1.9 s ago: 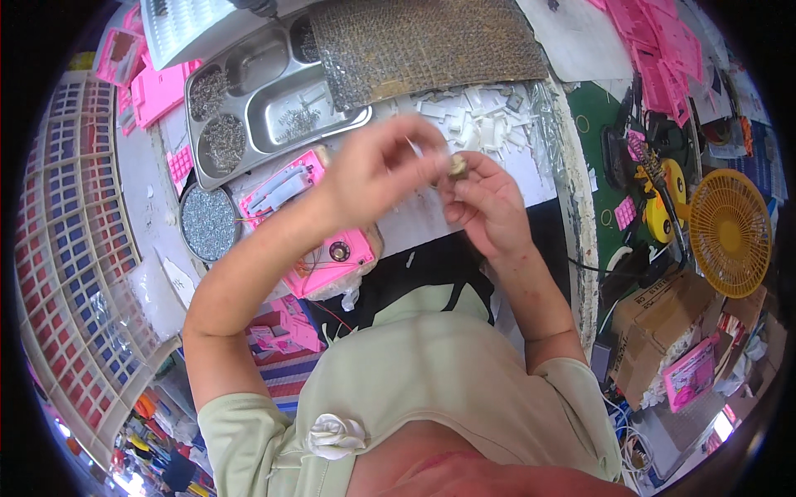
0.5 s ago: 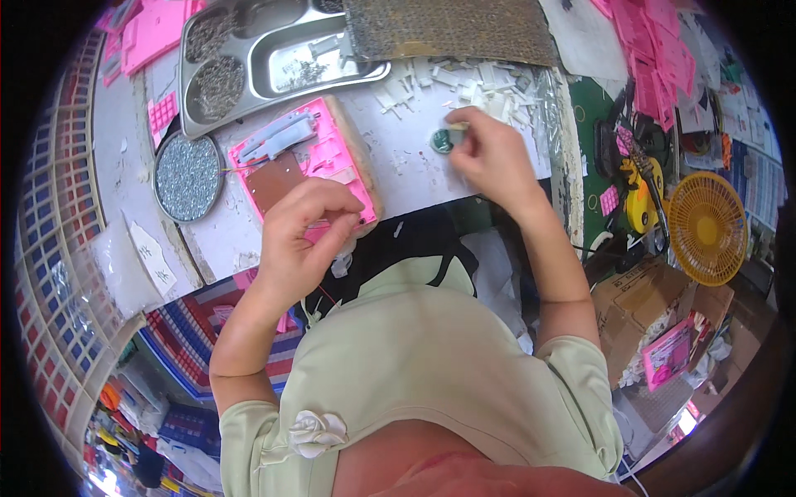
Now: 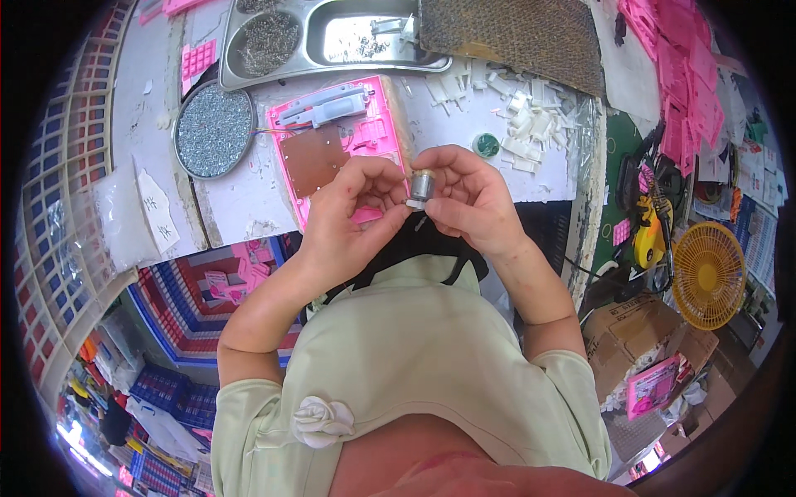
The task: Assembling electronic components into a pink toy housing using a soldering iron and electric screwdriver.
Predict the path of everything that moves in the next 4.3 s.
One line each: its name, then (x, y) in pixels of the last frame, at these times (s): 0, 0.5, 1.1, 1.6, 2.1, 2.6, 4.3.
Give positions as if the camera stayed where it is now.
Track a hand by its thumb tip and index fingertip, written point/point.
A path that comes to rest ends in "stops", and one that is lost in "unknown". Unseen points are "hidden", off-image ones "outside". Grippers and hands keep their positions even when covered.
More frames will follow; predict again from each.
small silver motor: (422, 186) (409, 193) (377, 207) (393, 174) (407, 145) (376, 130) hidden
small white plastic piece: (414, 204) (393, 201) hidden hidden hidden hidden hidden
left hand: (404, 208)/(398, 173) (388, 206)/(386, 191) (365, 217)/(358, 206) (358, 194)/(348, 184) (311, 138)/(303, 129) (290, 150)/(276, 122) (282, 150)/(273, 141)
right hand: (424, 209)/(410, 163) (410, 212)/(412, 163) (387, 227)/(384, 205) (398, 203)/(389, 184) (416, 162)/(412, 134) (389, 136)/(381, 118) (333, 137)/(329, 127)

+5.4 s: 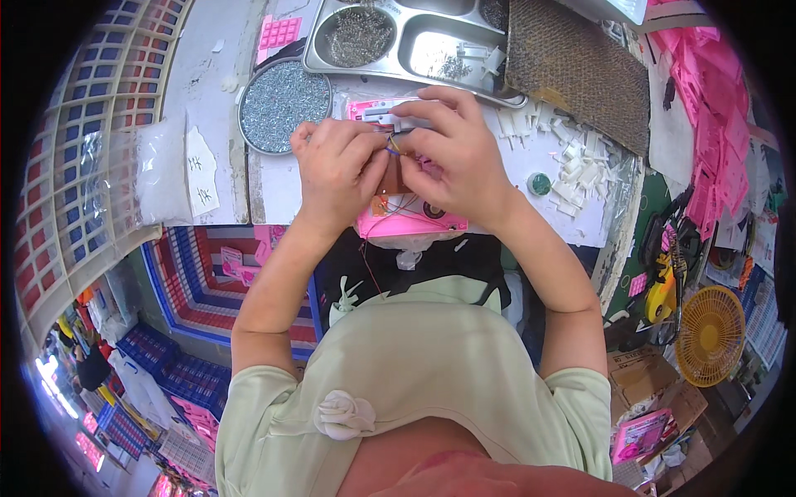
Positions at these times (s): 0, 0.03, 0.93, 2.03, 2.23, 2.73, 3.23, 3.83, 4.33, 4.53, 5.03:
black soldering iron: (682, 264) (682, 264) (682, 264) (682, 264) (683, 271) (651, 270) (531, 215) (526, 212) (543, 211) stops
left hand: (384, 150)/(382, 144) (383, 150)/(382, 144) (335, 136)/(320, 119) (414, 151)/(420, 146) (428, 159)/(431, 154) (436, 160)/(436, 152) stops
right hand: (411, 153)/(416, 146) (410, 155)/(415, 148) (442, 143)/(437, 134) (661, 299)/(659, 288) (682, 295)/(679, 288) (621, 288)/(627, 275) (502, 226)/(517, 209) (495, 221)/(514, 204) (512, 220)/(531, 202) stops

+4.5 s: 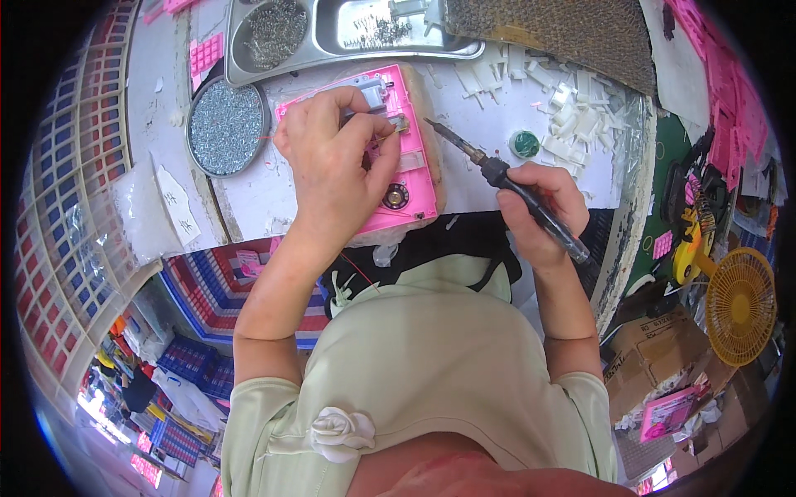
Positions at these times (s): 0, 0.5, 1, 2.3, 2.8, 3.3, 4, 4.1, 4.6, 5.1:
black soldering iron: (515, 188) (510, 189) (501, 186) (495, 192) (514, 185) (466, 136) (391, 114) (382, 121) (402, 98) (465, 149)
left hand: (389, 139)/(384, 133) (391, 141)/(384, 135) (391, 132)/(381, 132) (395, 131)/(385, 125) (319, 149)/(293, 114) (330, 124)/(329, 114) (333, 123)/(332, 119) (331, 123)/(333, 119) (344, 136)/(347, 134) (347, 135)/(340, 138)
right hand: (493, 195)/(512, 171) (489, 197)/(509, 173) (476, 192)/(497, 170) (475, 192)/(495, 177) (492, 186)/(514, 172) (437, 151)/(447, 107) (358, 143)/(332, 93) (353, 149)/(325, 108) (367, 122)/(350, 80) (441, 156)/(446, 124)

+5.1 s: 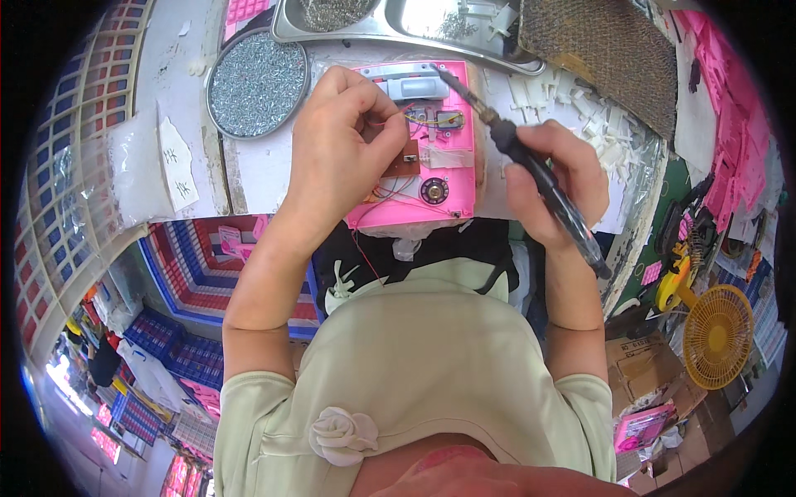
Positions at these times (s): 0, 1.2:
black soldering iron: (522, 159) (497, 177)
right hand: (500, 160)/(517, 132) (482, 177)/(481, 157)

